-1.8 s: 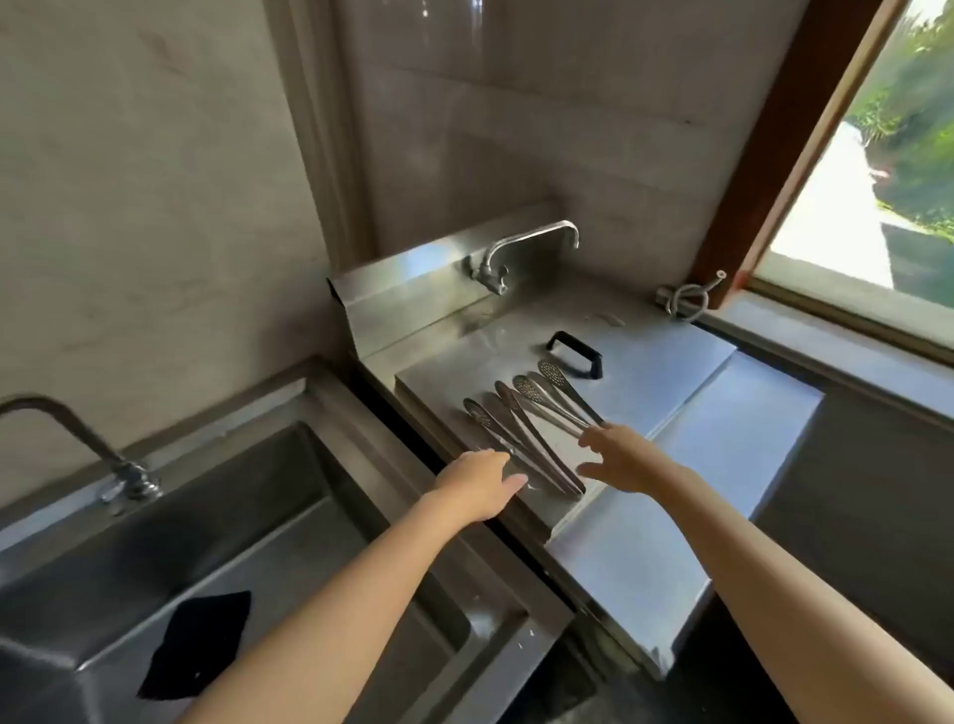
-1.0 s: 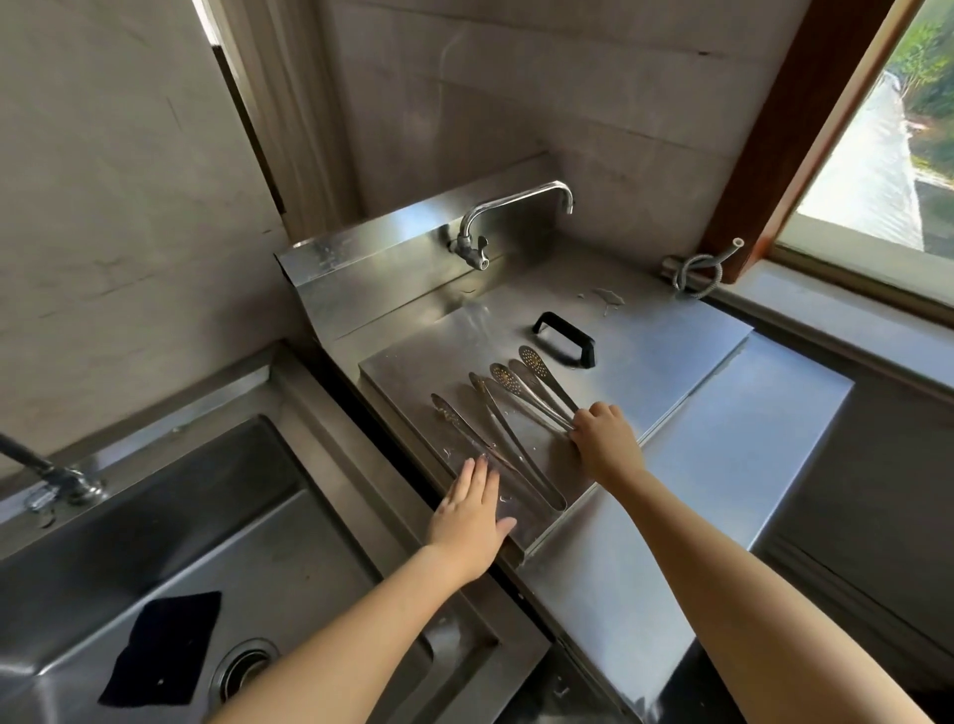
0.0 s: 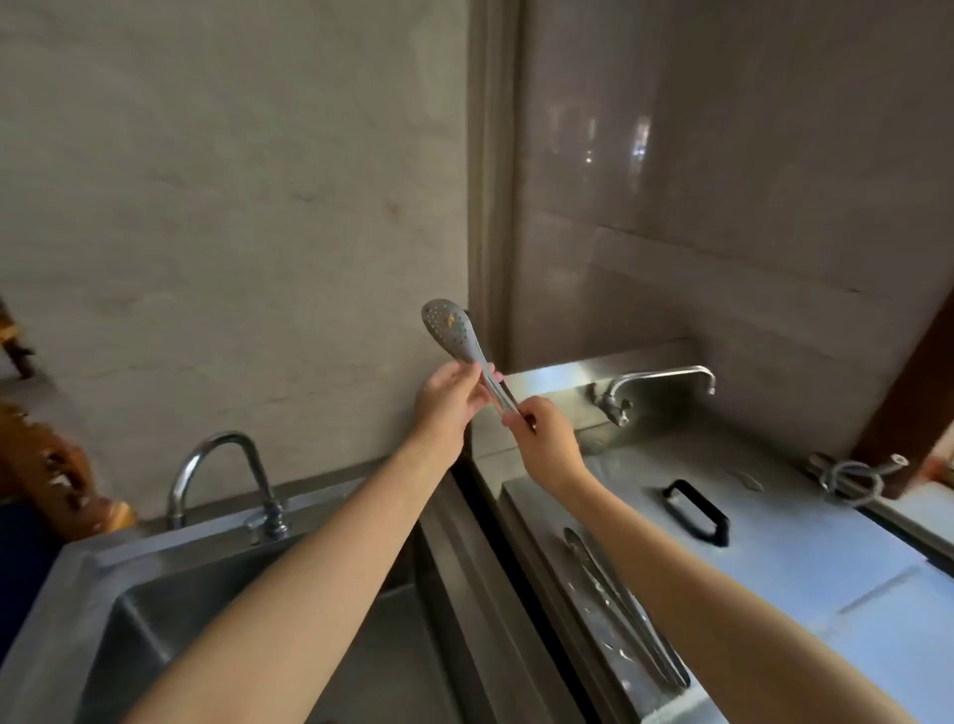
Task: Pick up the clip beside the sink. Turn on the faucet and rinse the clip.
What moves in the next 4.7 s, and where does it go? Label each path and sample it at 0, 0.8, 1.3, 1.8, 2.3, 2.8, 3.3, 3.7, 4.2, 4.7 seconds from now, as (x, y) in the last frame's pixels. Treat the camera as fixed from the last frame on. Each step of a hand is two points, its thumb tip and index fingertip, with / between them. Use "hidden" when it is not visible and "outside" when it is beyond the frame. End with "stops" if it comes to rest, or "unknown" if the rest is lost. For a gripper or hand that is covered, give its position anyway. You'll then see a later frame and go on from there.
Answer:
perforated metal tongs: (477, 360) (147, 463) (60, 629) (182, 652) (205, 633) (201, 635) (203, 641) (201, 631) (199, 633) (188, 644)
left hand: (478, 367)/(487, 363) (112, 418)/(133, 422) (58, 577)/(74, 584) (188, 617)/(195, 624) (212, 600)/(218, 607) (210, 603)/(216, 611) (212, 608)/(220, 614) (215, 592)/(220, 601) (212, 596)/(219, 602) (199, 605)/(207, 611)
right hand: (508, 412)/(512, 428) (188, 484)/(190, 494) (244, 538)/(253, 539) (250, 552)/(258, 517) (266, 540)/(254, 515) (259, 533)/(254, 523) (246, 532)/(252, 527) (238, 535)/(246, 530) (207, 561)/(217, 569) (202, 560)/(212, 583)

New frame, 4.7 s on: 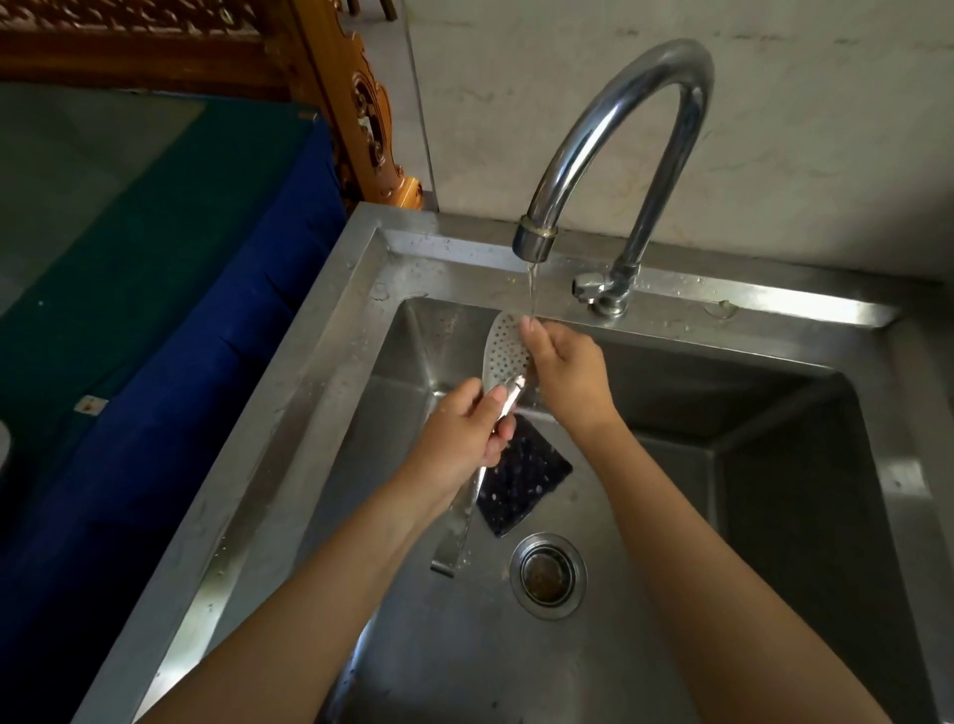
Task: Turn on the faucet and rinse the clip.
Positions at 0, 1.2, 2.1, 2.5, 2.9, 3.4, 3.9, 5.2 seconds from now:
perforated metal tongs: (483, 439) (495, 444) (536, 409) (512, 399) (504, 413) (502, 402) (527, 363) (512, 268)
left hand: (506, 388)/(515, 405) (506, 389)/(527, 414) (520, 262)/(540, 294) (513, 269)/(540, 282) (509, 266)/(541, 302) (512, 265)/(543, 296) (516, 312)/(548, 345) (523, 313)/(537, 356)
right hand: (523, 318)/(530, 364) (500, 320)/(520, 345) (542, 267)/(522, 312) (530, 279)/(519, 320) (520, 280)/(514, 321) (526, 287)/(517, 325) (537, 271)/(528, 314) (532, 262)/(538, 324)

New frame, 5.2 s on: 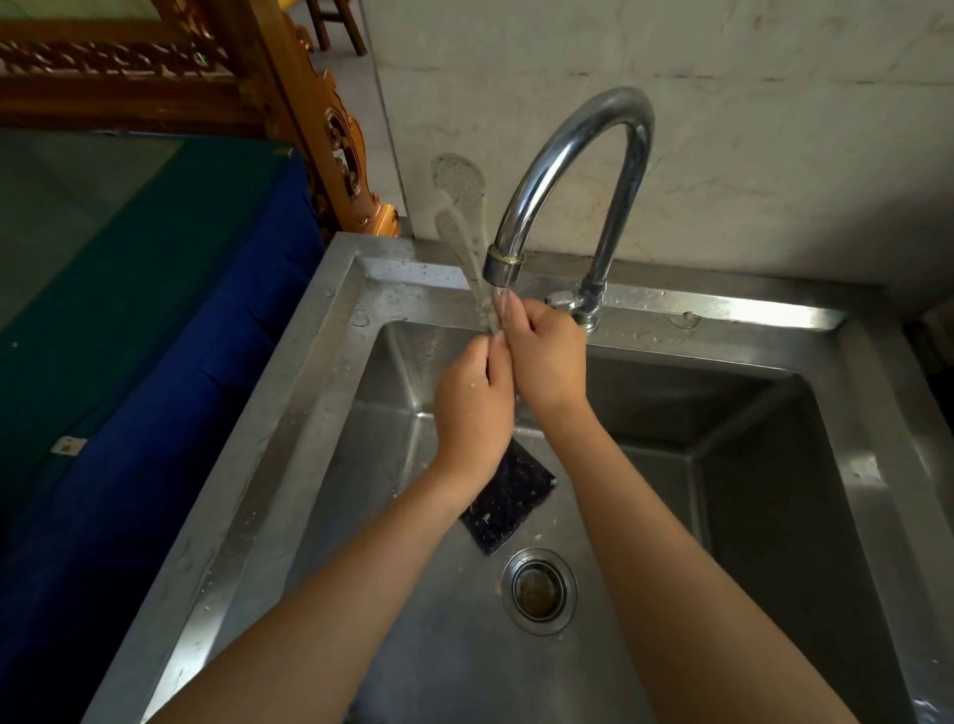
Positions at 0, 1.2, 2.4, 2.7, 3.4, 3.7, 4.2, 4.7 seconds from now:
perforated metal tongs: (484, 293) (488, 411) (531, 429) (512, 437) (487, 433) (527, 412) (510, 419) (489, 411)
left hand: (497, 333)/(513, 374) (463, 362)/(501, 408) (525, 285)/(549, 334) (503, 291)/(537, 318) (490, 286)/(516, 318) (515, 283)/(529, 320) (510, 273)/(531, 312) (496, 270)/(518, 303)
right hand: (504, 286)/(512, 344) (502, 296)/(495, 319) (540, 257)/(523, 301) (518, 279)/(518, 305) (504, 291)/(495, 324) (533, 245)/(518, 293) (527, 271)/(508, 308) (510, 280)/(505, 314)

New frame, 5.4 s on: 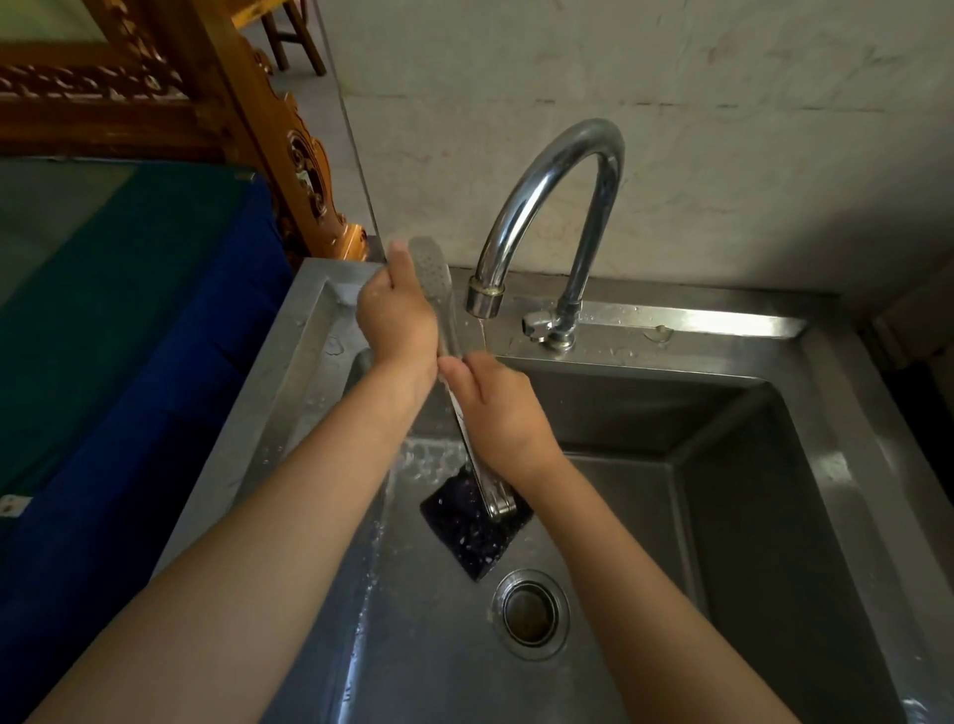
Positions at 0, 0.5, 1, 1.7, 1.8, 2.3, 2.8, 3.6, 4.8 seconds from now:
perforated metal tongs: (455, 381) (450, 331) (459, 354) (436, 427) (431, 428) (434, 438) (486, 416) (527, 425) (507, 426)
left hand: (393, 239)/(433, 268) (366, 202)/(394, 214) (415, 234)/(452, 251) (384, 307)/(448, 348) (368, 302)/(441, 356) (351, 294)/(417, 357) (437, 334)/(479, 339) (485, 327)/(543, 338) (488, 312)/(543, 355)
right hand: (440, 353)/(455, 393) (480, 384)/(511, 422) (479, 351)/(436, 395) (465, 356)/(459, 299) (471, 349)/(462, 292) (481, 289)/(487, 323) (505, 322)/(478, 298) (547, 448)/(513, 496) (502, 459)/(505, 498)

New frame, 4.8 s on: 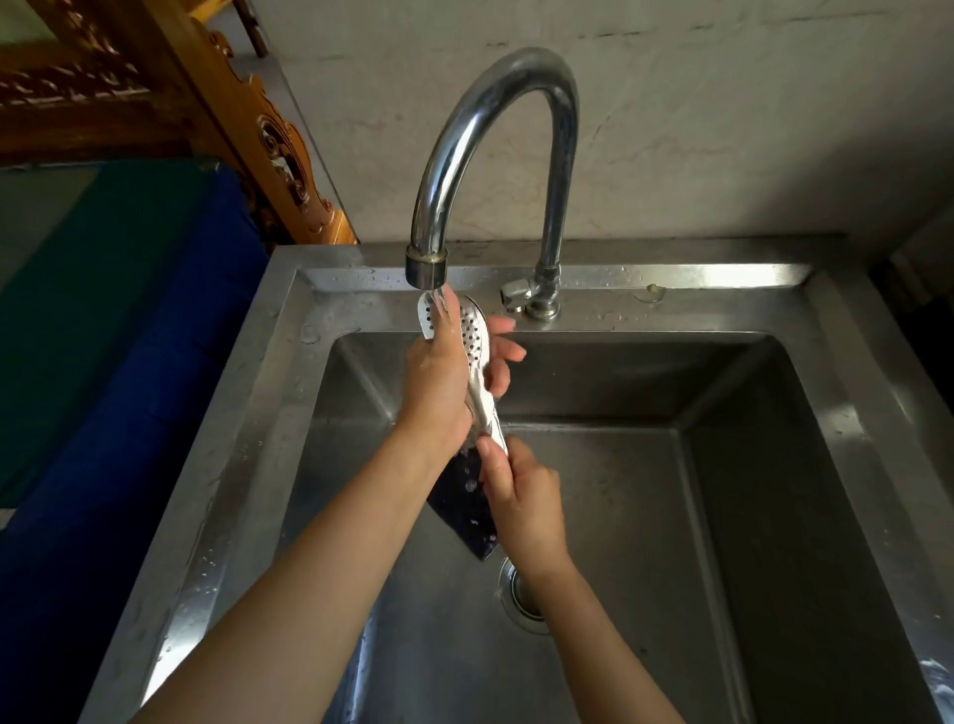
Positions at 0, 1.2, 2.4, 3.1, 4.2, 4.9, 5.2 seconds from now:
perforated metal tongs: (481, 403) (417, 305) (429, 297) (449, 292) (457, 334) (485, 377) (473, 395)
left hand: (449, 284)/(513, 326) (423, 286)/(437, 282) (451, 298)/(465, 294) (452, 302)/(481, 306) (430, 232)/(454, 251) (445, 258)/(469, 288) (451, 294)/(453, 298)
right hand: (481, 438)/(486, 478) (468, 320)/(440, 374) (464, 355)/(463, 392) (475, 291)/(444, 323) (480, 404)/(478, 434) (467, 410)/(481, 440) (472, 422)/(489, 460)

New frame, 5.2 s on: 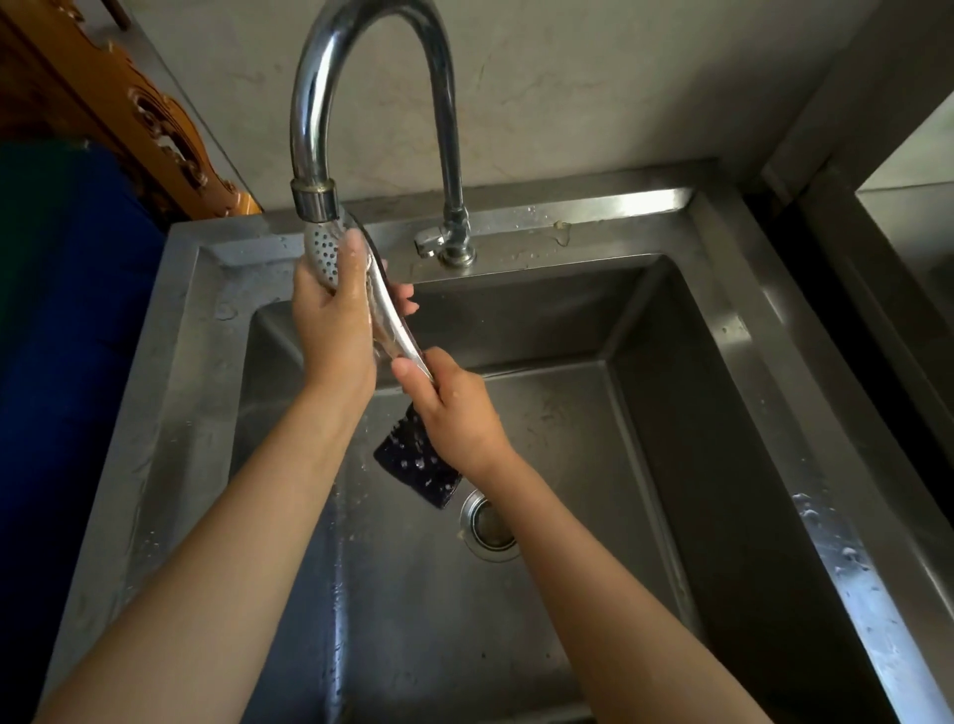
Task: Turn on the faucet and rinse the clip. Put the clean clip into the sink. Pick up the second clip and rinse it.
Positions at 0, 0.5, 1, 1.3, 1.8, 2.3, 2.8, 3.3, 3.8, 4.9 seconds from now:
perforated metal tongs: (385, 324) (481, 358) (596, 503) (613, 534) (609, 533) (628, 527) stops
left hand: (352, 234)/(357, 241) (489, 302)/(491, 295) (617, 465)/(585, 449) (632, 504)/(589, 484) (634, 511)/(586, 495) (604, 499)/(560, 482) (877, 491)/(799, 439) outside outside unknown
right hand: (396, 360)/(418, 393) (498, 389)/(490, 390) (755, 466)/(760, 402) (748, 467)/(774, 408) (771, 475)/(757, 409) (705, 519)/(760, 424) outside outside outside unknown

